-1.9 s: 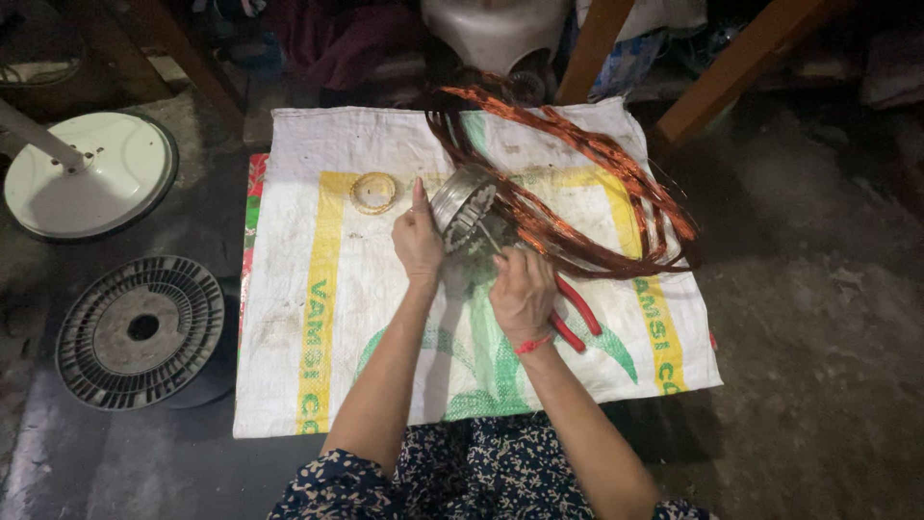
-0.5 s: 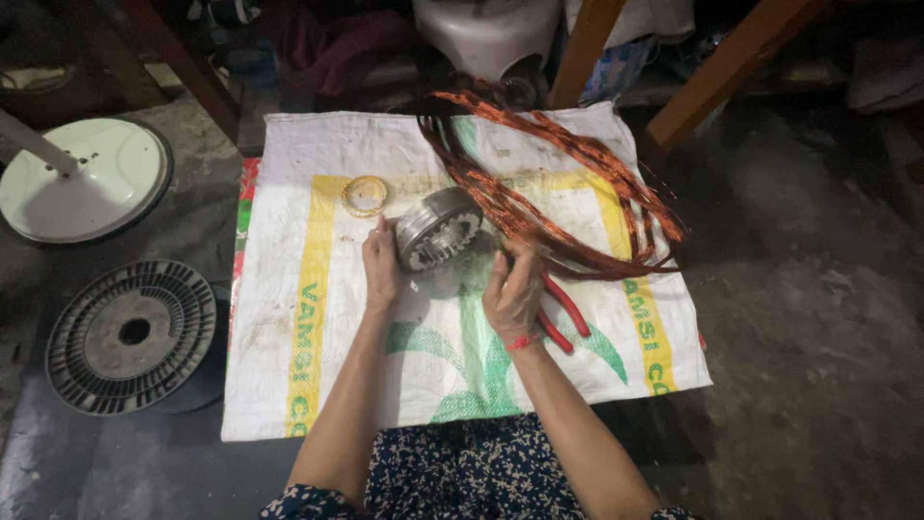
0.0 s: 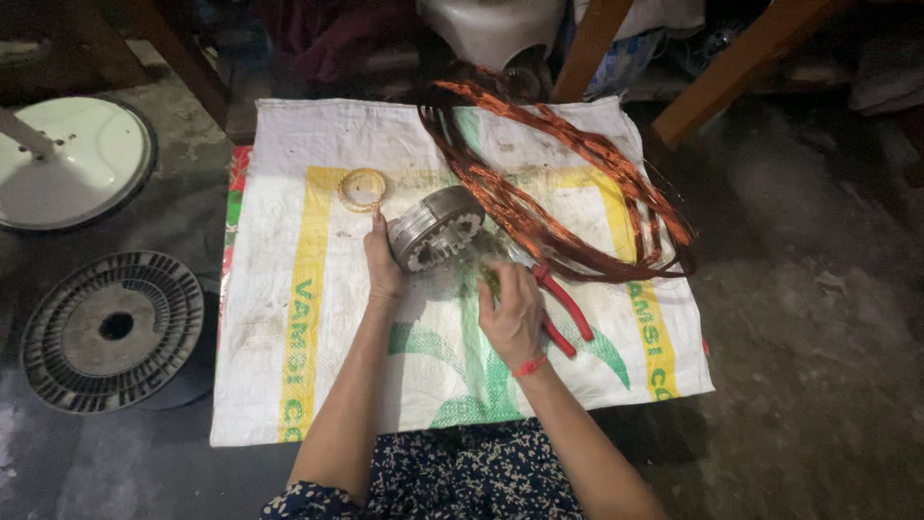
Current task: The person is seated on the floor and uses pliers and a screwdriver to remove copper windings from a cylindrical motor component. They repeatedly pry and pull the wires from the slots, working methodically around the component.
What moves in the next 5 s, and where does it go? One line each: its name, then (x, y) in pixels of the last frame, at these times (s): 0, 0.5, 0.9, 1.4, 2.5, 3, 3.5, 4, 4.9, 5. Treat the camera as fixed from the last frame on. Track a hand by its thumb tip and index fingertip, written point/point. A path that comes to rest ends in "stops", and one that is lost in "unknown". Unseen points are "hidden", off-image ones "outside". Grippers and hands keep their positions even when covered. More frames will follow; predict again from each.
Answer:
yellow and black screwdriver: (491, 282) (474, 274) (471, 276) (479, 270) (466, 256) (469, 264) (464, 291) stops
left hand: (374, 214)/(414, 235) (383, 218)/(414, 237) (384, 215)/(408, 240) (385, 216)/(407, 242) (392, 223)/(410, 226) (389, 216)/(408, 240) (390, 217)/(415, 240) (390, 212)/(419, 236) (397, 220)/(411, 238) (391, 220)/(410, 229)
right hand: (482, 277)/(491, 264) (476, 284)/(480, 271) (477, 290)/(479, 276) (481, 279)/(486, 266) (472, 275)/(471, 272) (475, 274)/(479, 272) (447, 286)/(482, 243) (436, 292)/(474, 244) (444, 302)/(481, 253) (456, 312)/(481, 270)

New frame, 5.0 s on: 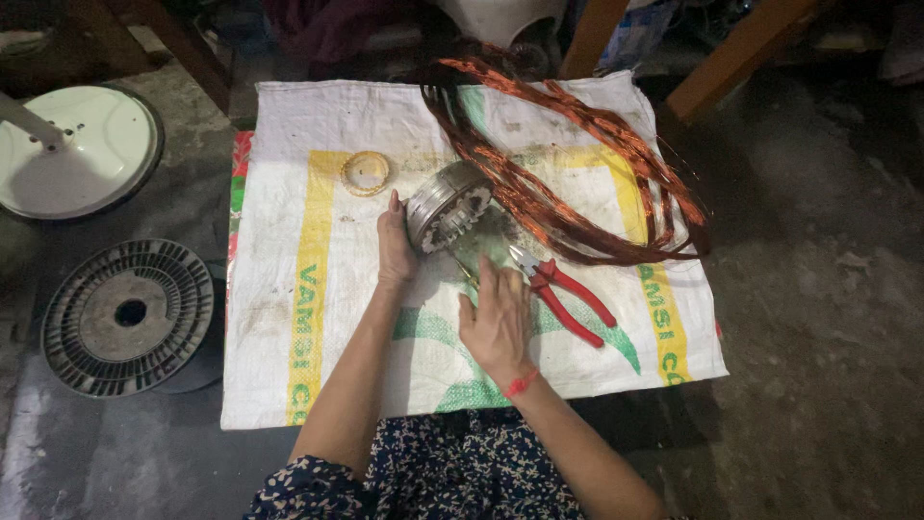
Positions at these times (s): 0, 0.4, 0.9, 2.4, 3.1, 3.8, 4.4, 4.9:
yellow and black screwdriver: (472, 282) (494, 272) (494, 264) (493, 225) (508, 284) (508, 284) (508, 284) (499, 278)
left hand: (393, 203)/(414, 212) (393, 204)/(412, 215) (395, 205)/(426, 200) (439, 229)/(445, 222) (444, 229)/(449, 222) (444, 227)/(448, 217) (451, 224)/(451, 211) (448, 220)/(443, 214)
right hand: (462, 298)/(487, 255) (494, 288)/(500, 280) (497, 277)/(503, 270) (500, 245)/(499, 240) (475, 264)/(503, 223) (447, 272)/(494, 215) (452, 274)/(485, 231) (499, 284)/(511, 271)

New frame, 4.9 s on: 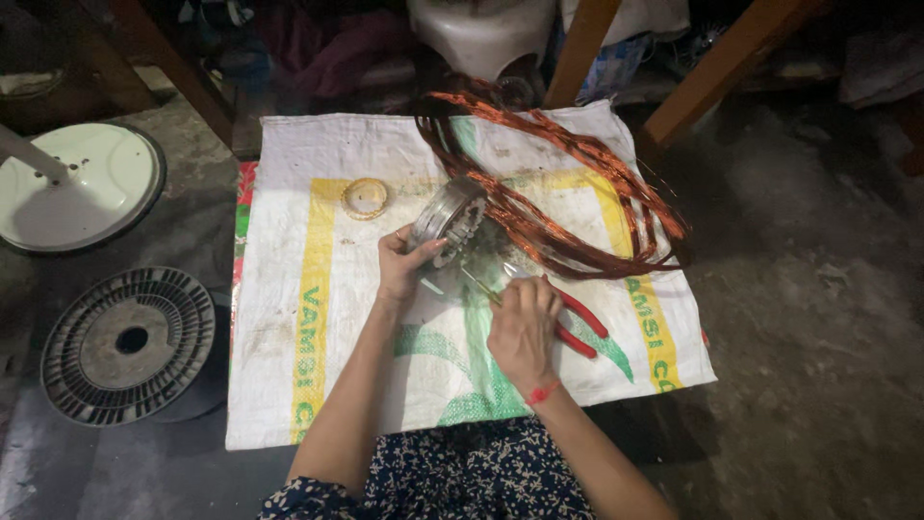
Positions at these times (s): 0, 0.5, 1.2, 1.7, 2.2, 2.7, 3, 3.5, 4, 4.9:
yellow and black screwdriver: (492, 296) (493, 283) (469, 268) (469, 266) (480, 294) (506, 330) (506, 330) (506, 330) (471, 290) (470, 275)
left hand: (442, 243)/(438, 237) (443, 213)/(434, 235) (405, 229)/(422, 240) (408, 229)/(425, 241) (407, 228)/(427, 240) (408, 231)/(424, 240) (406, 228)/(426, 234) (407, 226)/(421, 244) (412, 228)/(421, 252) (411, 228)/(419, 253)
right hand: (492, 301)/(503, 289) (487, 292)/(493, 283) (469, 277)/(476, 279) (473, 273)/(478, 275) (480, 298)/(492, 294) (459, 283)/(484, 247) (453, 284)/(474, 247) (450, 288)/(469, 246) (461, 296)/(480, 265) (474, 281)/(476, 277)

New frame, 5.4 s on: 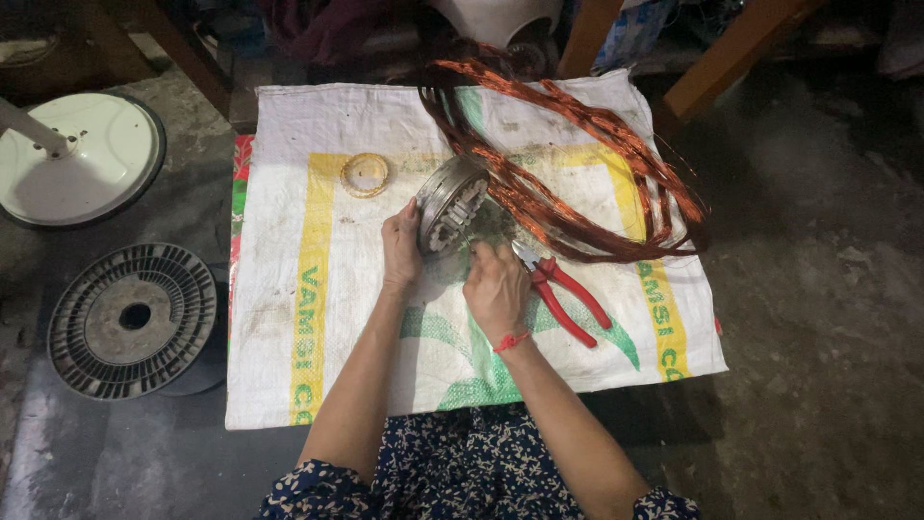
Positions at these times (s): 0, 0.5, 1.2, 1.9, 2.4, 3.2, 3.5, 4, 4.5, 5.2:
left hand: (411, 205)/(426, 226) (412, 205)/(425, 228) (413, 207)/(426, 224) (415, 205)/(430, 227) (411, 205)/(423, 229) (423, 166)/(428, 193) (450, 154)/(443, 205) (404, 188)/(420, 213) (397, 201)/(411, 215) (395, 198)/(405, 219)

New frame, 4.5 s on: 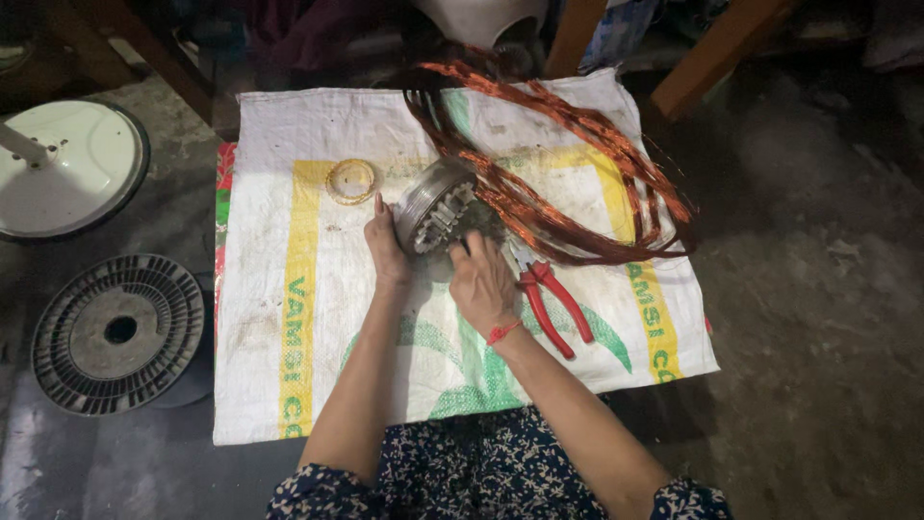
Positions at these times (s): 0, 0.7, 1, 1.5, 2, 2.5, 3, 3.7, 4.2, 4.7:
yellow and black screwdriver: (456, 244) (468, 257) stops
left hand: (385, 209)/(399, 222) (383, 206)/(394, 227) (383, 205)/(399, 224) (384, 205)/(403, 232) (406, 175)/(430, 201) (382, 203)/(403, 223) (379, 204)/(395, 227) (378, 203)/(399, 230) (381, 204)/(403, 218) (380, 202)/(404, 229)
right hand: (462, 262)/(457, 249) (477, 272)/(474, 259) (475, 267)/(470, 255) (468, 255)/(462, 247) (478, 271)/(474, 260) (482, 272)/(477, 254) stops

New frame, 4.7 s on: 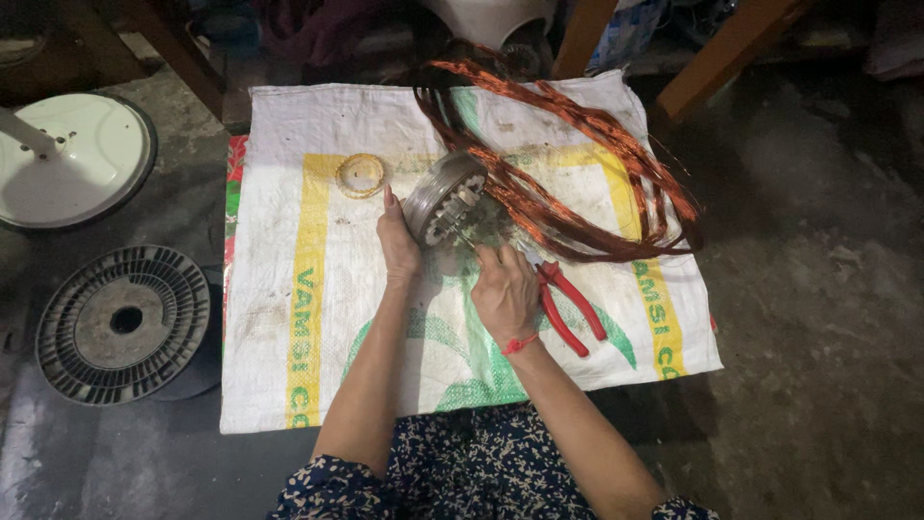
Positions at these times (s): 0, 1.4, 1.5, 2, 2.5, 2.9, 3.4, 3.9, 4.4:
yellow and black screwdriver: (475, 248) (476, 249) (477, 250) (473, 249) (490, 274) (488, 278) hidden hidden hidden
red-handled pliers: (560, 295) (560, 295) (560, 295) (560, 295) (560, 295) (535, 285) (484, 280) (474, 265) (476, 265)
left hand: (388, 195)/(410, 224) (453, 235)/(396, 198) (450, 236)/(398, 201) (446, 234)/(412, 204) (446, 233)/(408, 209) (445, 235)/(410, 213) stops
right hand: (485, 262)/(480, 246) (482, 261)/(483, 250) (482, 261)/(482, 249) (486, 267)/(479, 250) (497, 276)/(512, 249) (521, 313)/(546, 278) (505, 314)/(511, 288) (493, 308)/(497, 289) (488, 307)/(496, 289)

